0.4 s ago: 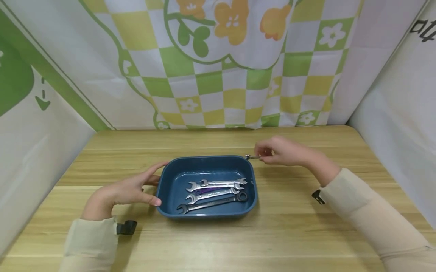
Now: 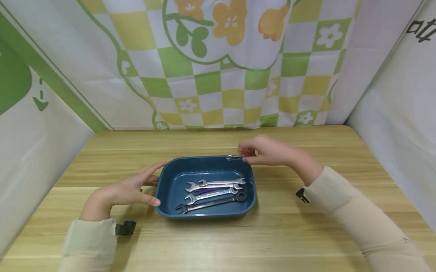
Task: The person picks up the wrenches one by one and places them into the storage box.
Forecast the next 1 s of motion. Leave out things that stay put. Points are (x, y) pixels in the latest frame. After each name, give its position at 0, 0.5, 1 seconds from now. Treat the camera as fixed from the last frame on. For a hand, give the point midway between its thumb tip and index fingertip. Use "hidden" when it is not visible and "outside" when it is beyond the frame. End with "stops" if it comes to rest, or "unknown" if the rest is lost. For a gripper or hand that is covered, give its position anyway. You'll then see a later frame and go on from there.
small silver wrench: (240, 157) (213, 166) (212, 174)
right hand: (236, 159) (210, 167) (207, 176)

